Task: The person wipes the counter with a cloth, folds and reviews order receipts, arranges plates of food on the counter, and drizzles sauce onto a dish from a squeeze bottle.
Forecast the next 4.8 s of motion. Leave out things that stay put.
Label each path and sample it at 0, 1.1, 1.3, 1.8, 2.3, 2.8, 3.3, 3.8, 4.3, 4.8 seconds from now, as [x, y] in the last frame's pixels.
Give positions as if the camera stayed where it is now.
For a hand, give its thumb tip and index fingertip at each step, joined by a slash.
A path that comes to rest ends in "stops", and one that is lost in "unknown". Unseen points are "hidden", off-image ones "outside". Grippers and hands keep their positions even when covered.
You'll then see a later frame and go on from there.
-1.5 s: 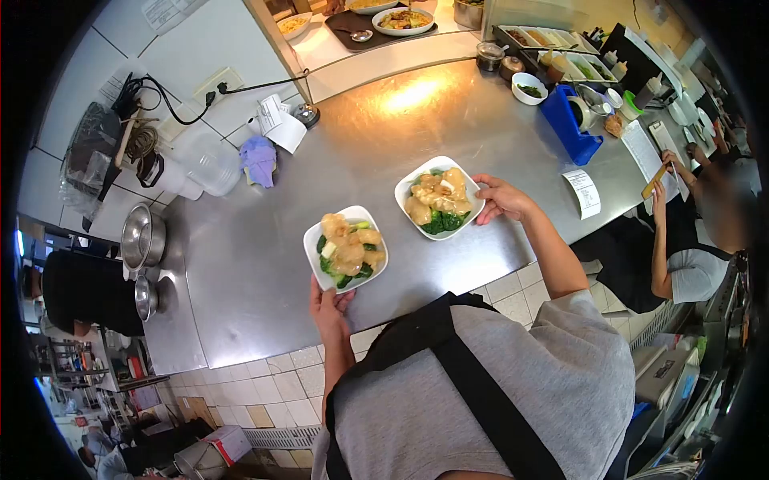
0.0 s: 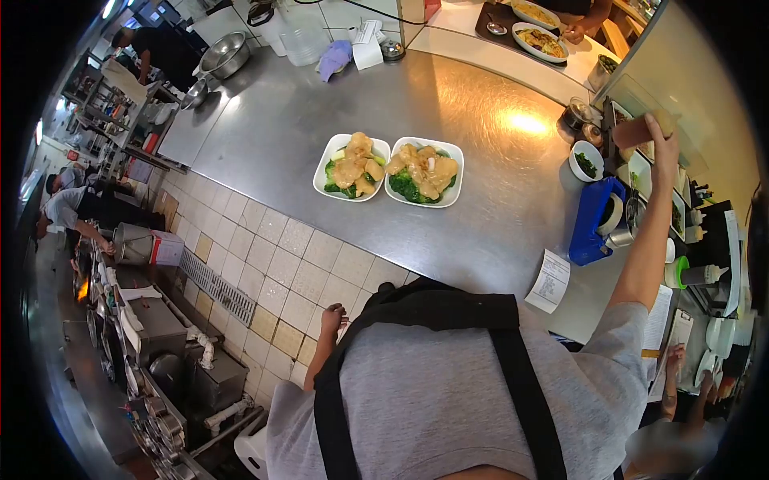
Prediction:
small white dish of greens with tan topping: [352, 167] [352, 167] [352, 167] [352, 167] [352, 167] [354, 167] [375, 139] [438, 60] [452, 38] [452, 38]
small white dish of greens with tan topping: [424, 172] [424, 172] [424, 172] [424, 172] [424, 172] [424, 172] [442, 153] [492, 75] [499, 59] [499, 59]
squeeze bottle of brown sauce: [637, 131] [387, 163] [374, 146] [561, 105] [637, 156] [629, 168] stops
left hand: [341, 306]/[342, 303] [333, 311]/[333, 309] [334, 313]/[334, 310] [328, 297]/[328, 292] [296, 203]/[293, 195] [320, 185]/[324, 175] [342, 152]/[344, 144] [415, 62]/[417, 59] [410, 104]/[415, 101] [476, 259]/[484, 251]
right hand: [646, 117]/[646, 114] [401, 181]/[400, 160] [383, 170]/[384, 146] [542, 87]/[556, 77] [631, 137]/[652, 140] [614, 154]/[626, 146] [462, 177]/[459, 170] [510, 88]/[504, 89] [523, 206]/[524, 201] [537, 316]/[542, 308]

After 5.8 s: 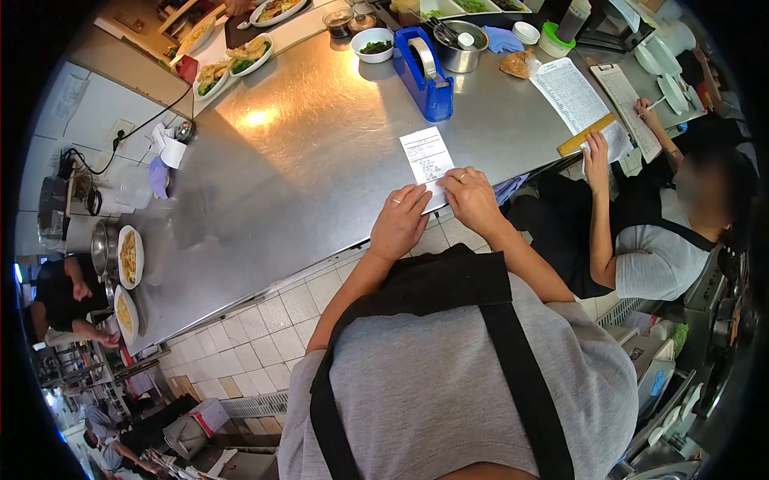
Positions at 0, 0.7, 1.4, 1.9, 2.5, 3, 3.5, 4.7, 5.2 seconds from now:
printed order receipt: [428, 160] [431, 161] [437, 154] [426, 159] [429, 143] [429, 156] stops
large white plate of stir-fried noodles: [130, 257] [130, 257] [130, 257] [130, 257] [129, 257] [171, 247] [268, 171] [299, 135] [299, 136]
right hand: [450, 191]/[442, 182] [466, 179]/[458, 168] [461, 172]/[456, 165] [356, 192]/[349, 189] [376, 160]/[378, 155] [445, 4]/[448, 4] [445, 8]/[447, 9] [437, 13]/[443, 11] [444, 3]/[450, 7]

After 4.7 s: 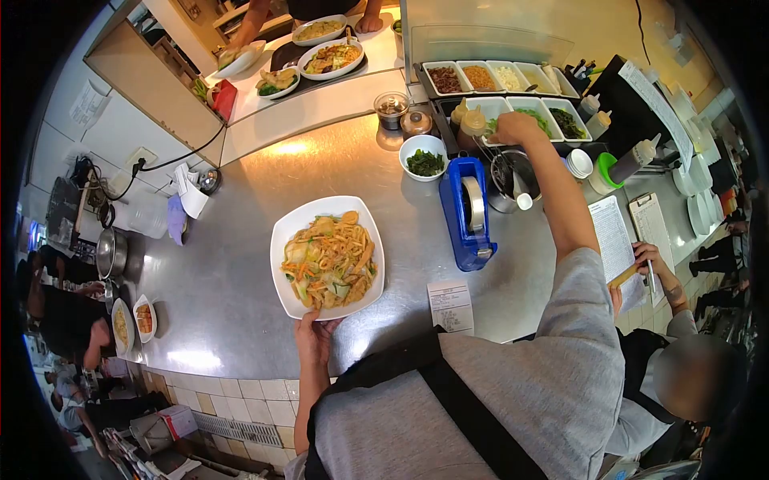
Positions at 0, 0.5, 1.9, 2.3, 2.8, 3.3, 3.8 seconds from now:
folded white paper towel: hidden [502, 128] [490, 129] [474, 192] [466, 201] stops
metal garnish spoon: [483, 142] hidden [496, 88] [501, 130] hidden hidden hidden
left hand: [314, 309]/[314, 295] [314, 309]/[315, 296] [486, 131]/[491, 133] [468, 197]/[469, 188] [436, 233]/[435, 214] [278, 312]/[268, 301] [288, 321]/[285, 308]
right hand: [500, 136]/[506, 132] [509, 119]/[514, 125] [522, 109]/[512, 116] [513, 129]/[515, 132] [487, 139]/[480, 137] [498, 105]/[495, 105] [316, 238]/[312, 235]

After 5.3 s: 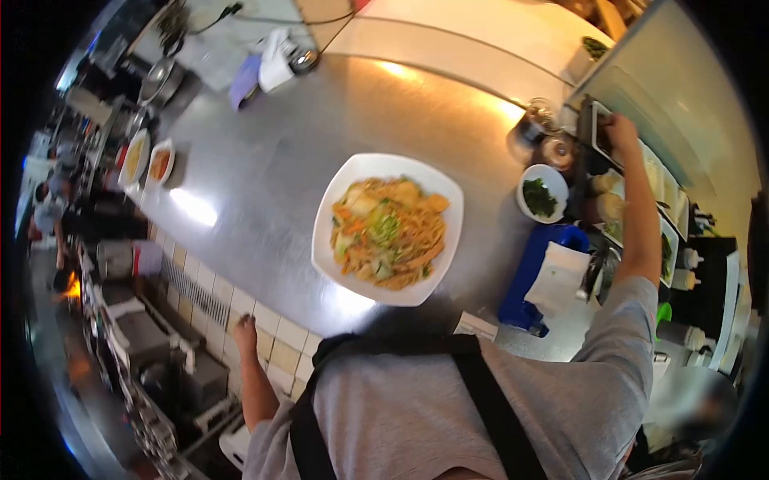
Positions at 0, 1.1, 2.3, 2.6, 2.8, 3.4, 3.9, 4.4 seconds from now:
large white plate of stir-fried noodles: [387, 229] [390, 199] [439, 47] [439, 47] [439, 47] [418, 74] [336, 195] [317, 230]
blue wiping cloth: [627, 296] [627, 296] [627, 296] [627, 296] [627, 296] [627, 296] [639, 283] [480, 265]
left hand: [250, 317]/[249, 316] [351, 248]/[366, 239] [342, 187]/[355, 179] [370, 152]/[377, 152] [403, 90]/[406, 103] [382, 93]/[392, 99] [294, 231]/[305, 223] [282, 269]/[290, 255]
right hand: [607, 125]/[606, 121] [378, 198]/[378, 182] [447, 414]/[444, 410] [440, 404]/[441, 398] [458, 417]/[462, 413] [614, 331]/[619, 326] [645, 292]/[650, 289] [516, 279]/[527, 267]

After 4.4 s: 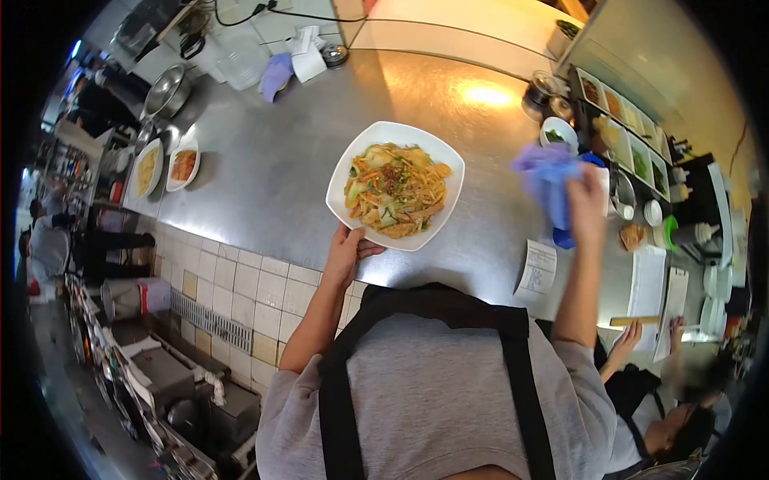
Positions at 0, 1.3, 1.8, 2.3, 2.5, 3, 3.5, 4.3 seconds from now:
large white plate of stir-fried noodles: [395, 186] [418, 152] [409, 169] stops
blue wiping cloth: [548, 178] [645, 209] [632, 213] stops
left hand: [363, 229]/[364, 218] [390, 193]/[388, 187] [396, 235]/[401, 229] [380, 298]/[368, 276] [379, 291]/[375, 275] [376, 300]/[371, 289] [392, 308]/[391, 295] [385, 310]/[388, 298]
right hand: [576, 180]/[579, 172] [653, 196]/[659, 197] [660, 217]/[649, 226] [461, 342]/[455, 326] [431, 372]/[419, 362] [471, 364]/[473, 357] [506, 326]/[517, 313] [499, 327]/[502, 314]

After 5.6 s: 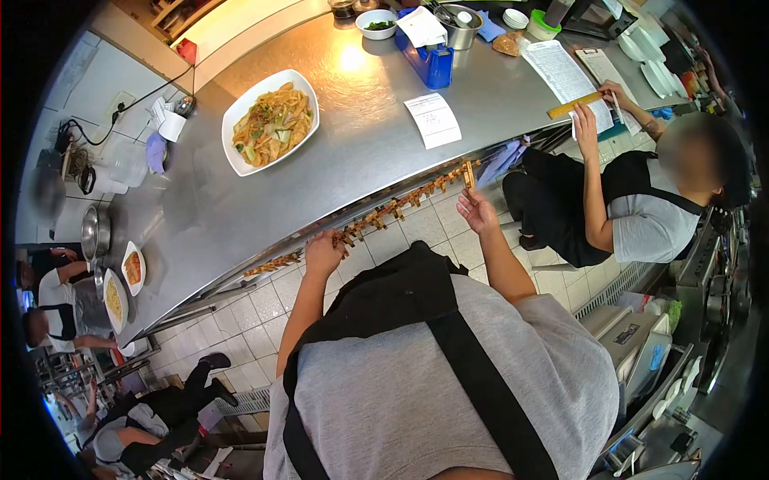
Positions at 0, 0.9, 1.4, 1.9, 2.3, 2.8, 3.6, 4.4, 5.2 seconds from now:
large white plate of stir-fried noodles: [270, 122] [270, 122] [256, 85] [240, 44] stops
wooden clothespin: [469, 175] [303, 139] [283, 92] hidden hidden hidden hidden hidden hidden
small white dish of sliced fried food: [133, 268] [133, 268] [133, 268] [133, 268] [133, 268] [153, 228] [260, 55] [266, 41] [266, 41]
left hand: [340, 245]/[335, 234] [269, 174]/[276, 170] [251, 111]/[263, 108] [219, 108]/[221, 103] [143, 272]/[148, 267] [159, 251]/[157, 246] [266, 78]/[267, 77] [414, 154]/[428, 140] [414, 153]/[427, 140]
right hand: [472, 190]/[468, 188] [302, 141]/[298, 136] [389, 90]/[381, 76] [345, 92]/[333, 83] [305, 141]/[303, 131] [303, 153]/[307, 144] [450, 137]/[446, 128] [447, 138]/[440, 128] [438, 134]/[430, 123]

